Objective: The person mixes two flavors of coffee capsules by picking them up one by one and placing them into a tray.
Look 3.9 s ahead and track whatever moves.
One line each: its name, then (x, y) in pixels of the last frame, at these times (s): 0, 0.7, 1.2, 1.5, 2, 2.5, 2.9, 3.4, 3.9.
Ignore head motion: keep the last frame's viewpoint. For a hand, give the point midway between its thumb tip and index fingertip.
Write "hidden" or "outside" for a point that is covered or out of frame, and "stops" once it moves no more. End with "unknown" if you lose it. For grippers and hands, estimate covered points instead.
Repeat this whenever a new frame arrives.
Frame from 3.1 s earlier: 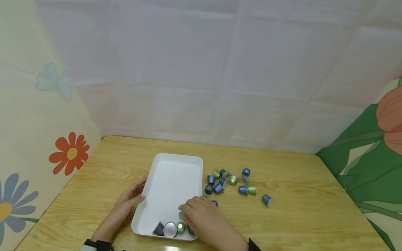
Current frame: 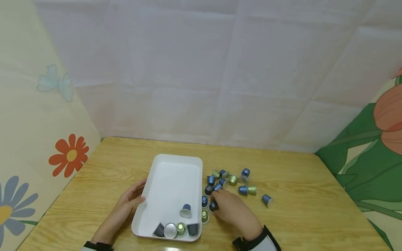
dark gray coffee capsule: (214, 206) (215, 202) (211, 197) (206, 199) (195, 203) (186, 213) (177, 225) stops
right hand: (221, 209) (221, 203) (218, 199) (214, 199) (201, 205) (193, 215) (185, 228) (184, 225) (188, 216)

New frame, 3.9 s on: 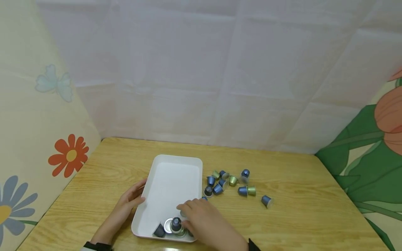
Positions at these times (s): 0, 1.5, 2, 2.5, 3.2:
dark gray coffee capsule: (208, 190) (207, 190) (207, 189) (207, 182) (192, 171)
right hand: (188, 217) (213, 190) (213, 192) (213, 184) (198, 174)

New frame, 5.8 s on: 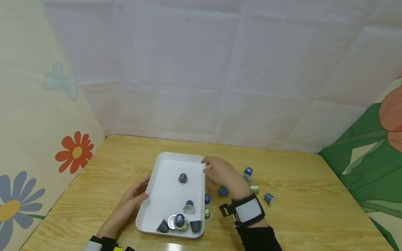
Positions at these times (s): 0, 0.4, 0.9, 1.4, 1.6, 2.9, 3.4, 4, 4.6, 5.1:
green coffee capsule: hidden hidden (217, 171) (217, 171) (218, 171) (219, 169) (217, 168) (210, 170) (198, 184) (190, 199)
right hand: (210, 167) (217, 168) (220, 172) (219, 173) (220, 171) (225, 172) (221, 170) (215, 170) (203, 185) (198, 200)

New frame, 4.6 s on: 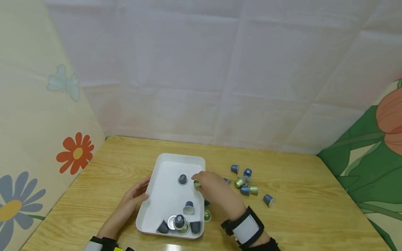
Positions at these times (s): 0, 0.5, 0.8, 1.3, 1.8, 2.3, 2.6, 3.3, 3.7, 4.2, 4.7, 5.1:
green coffee capsule: (197, 185) (190, 199) stops
blue coffee capsule: (207, 202) (207, 202) (207, 202) (207, 202) (207, 202) (207, 202) (207, 202) (207, 202) (207, 200) (208, 201) (213, 198) (215, 191)
right hand: (203, 185) (198, 201) (199, 201) (198, 201) (205, 197) (215, 202) (219, 200) (216, 201) (214, 202) (216, 201) (221, 198) (222, 192)

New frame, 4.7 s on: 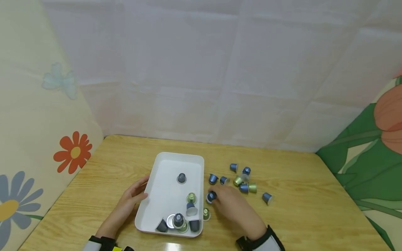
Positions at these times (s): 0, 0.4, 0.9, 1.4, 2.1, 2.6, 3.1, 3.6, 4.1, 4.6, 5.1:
blue coffee capsule: (212, 197) (214, 189) (205, 178) (195, 180) (184, 191) stops
right hand: (220, 196) (221, 191) (213, 180) (203, 183) (193, 192) (192, 193) (192, 192) (195, 189) (204, 192) (212, 194) (217, 203)

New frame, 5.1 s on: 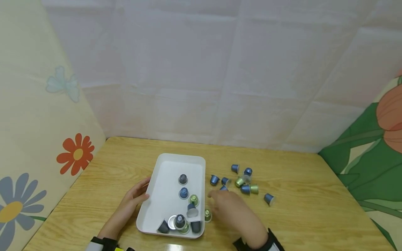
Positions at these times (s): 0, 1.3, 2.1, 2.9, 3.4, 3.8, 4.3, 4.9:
green coffee capsule: (207, 215) (208, 209) (213, 202) (213, 183) (208, 179) (202, 180) (194, 186) (195, 188)
right hand: (219, 204) (209, 213) (219, 208) (217, 186) (213, 181) (207, 182) (200, 188) (200, 188)

